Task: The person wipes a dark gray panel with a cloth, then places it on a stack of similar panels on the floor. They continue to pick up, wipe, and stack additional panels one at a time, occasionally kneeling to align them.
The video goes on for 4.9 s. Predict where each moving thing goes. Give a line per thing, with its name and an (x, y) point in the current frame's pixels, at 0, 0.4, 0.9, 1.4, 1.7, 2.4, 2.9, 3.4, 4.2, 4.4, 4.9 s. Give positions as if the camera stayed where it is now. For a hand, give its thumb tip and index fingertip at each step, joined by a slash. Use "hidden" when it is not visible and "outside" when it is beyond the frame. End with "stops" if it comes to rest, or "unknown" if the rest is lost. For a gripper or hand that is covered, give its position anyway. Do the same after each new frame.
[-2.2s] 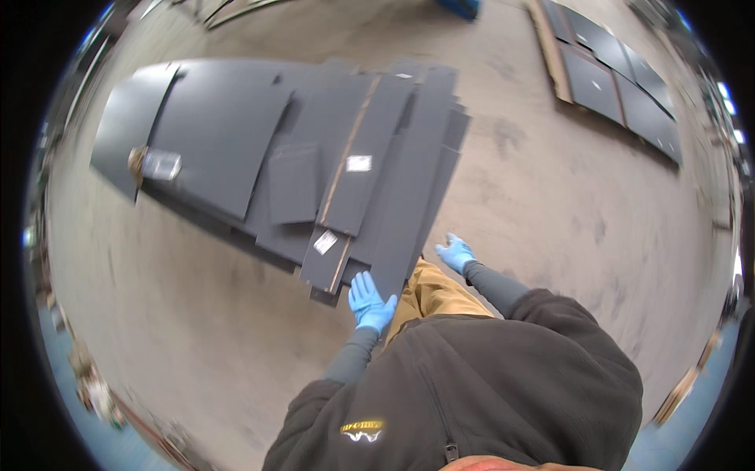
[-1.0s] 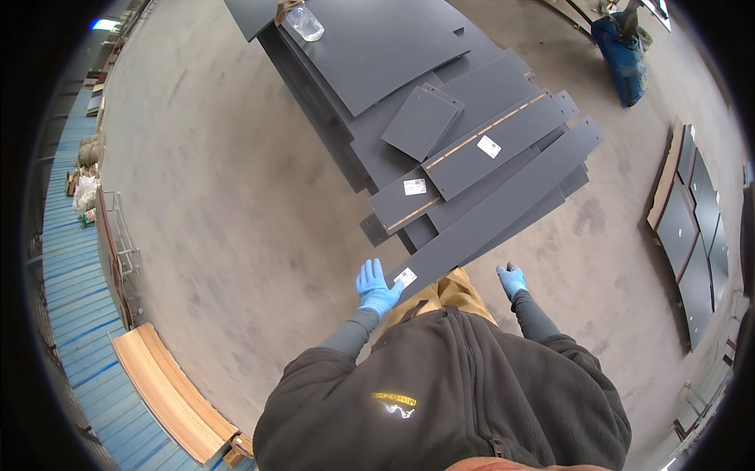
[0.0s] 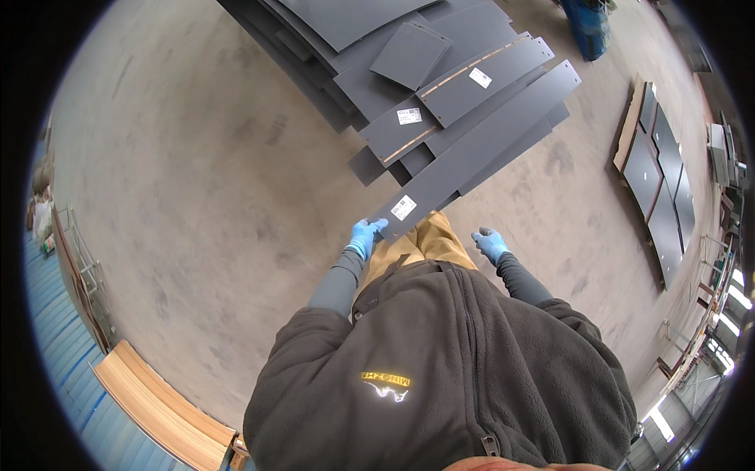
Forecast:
short narrow gray panel with groove: (484, 78) (484, 78) (484, 78) (484, 78) (484, 78) (484, 78) (487, 73) (482, 64) (637, 68) (653, 83) (677, 115)
left hand: (385, 219)/(383, 217) (373, 208)/(371, 209) (356, 168)/(353, 171) (358, 171)/(357, 170) (350, 171)/(346, 174) (456, 129)/(440, 100) (497, 91)/(476, 53) (490, 89)/(470, 44) (632, 81)/(639, 49) (648, 94)/(656, 68) (672, 121)/(680, 107)
right hand: (473, 234)/(483, 228) (468, 234)/(476, 229) (468, 238)/(474, 236) (462, 234)/(466, 232) (455, 232)/(458, 230) (527, 211)/(527, 212) (559, 211)/(557, 214) (575, 199)/(570, 202) (631, 196)/(623, 199) (636, 197)/(629, 201) (648, 196)/(640, 200)

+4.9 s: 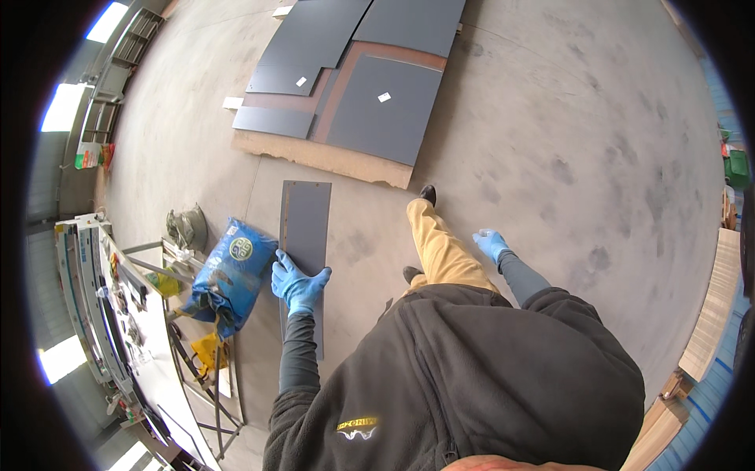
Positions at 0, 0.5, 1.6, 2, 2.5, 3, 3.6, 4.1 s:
short narrow gray panel with groove: (303, 265) (289, 181) (316, 113) (325, 103) (328, 103) (332, 103) (338, 89) (338, 89)
left hand: (327, 272)/(275, 252) (309, 189)/(269, 169) (329, 116)/(304, 105) (338, 105)/(316, 95) (339, 105)/(319, 94) (343, 101)/(323, 93) (350, 88)/(330, 80) (349, 88)/(329, 79)
right hand: (473, 235)/(480, 232) (440, 172)/(446, 174) (395, 146)/(401, 148) (374, 134)/(376, 130) (370, 122)/(370, 115) stops

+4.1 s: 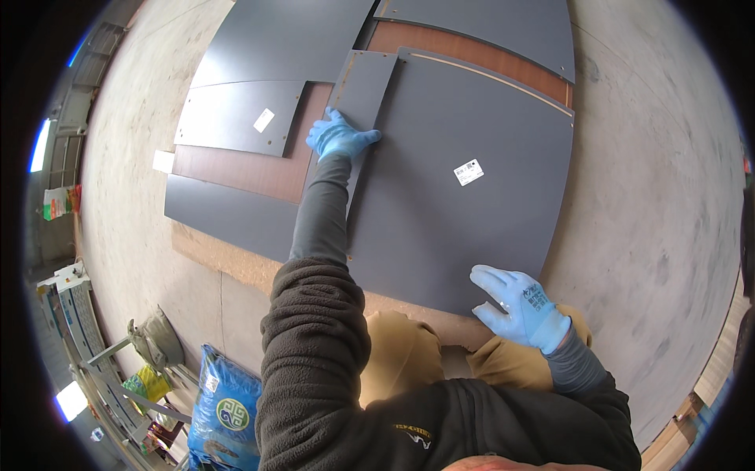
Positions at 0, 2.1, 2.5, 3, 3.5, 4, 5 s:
short narrow gray panel with groove: (349, 135) (342, 144) (342, 144) (342, 144) (346, 146) (345, 147) (338, 174)
left hand: (376, 137)/(326, 110) (345, 274)/(334, 277) (350, 261)/(340, 265) (358, 264)/(339, 260) (348, 205)/(311, 171) (352, 206)/(309, 174) (355, 243)/(327, 208)
right hand: (480, 306)/(479, 275) (542, 210)/(538, 214) (544, 211)/(543, 209) (549, 212)/(548, 212) stops

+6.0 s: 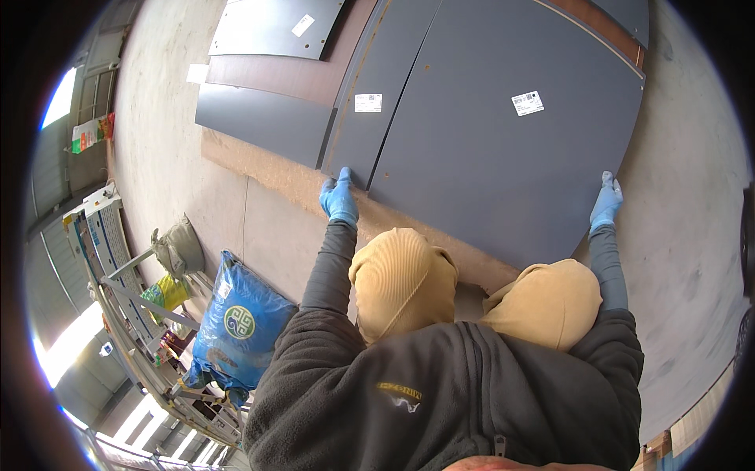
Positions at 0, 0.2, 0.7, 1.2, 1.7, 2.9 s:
left hand: (343, 168)/(346, 179) (346, 170)/(351, 183) (347, 173)/(353, 183) (383, 209)/(383, 200) (388, 211)/(388, 202) (348, 175)/(357, 181)

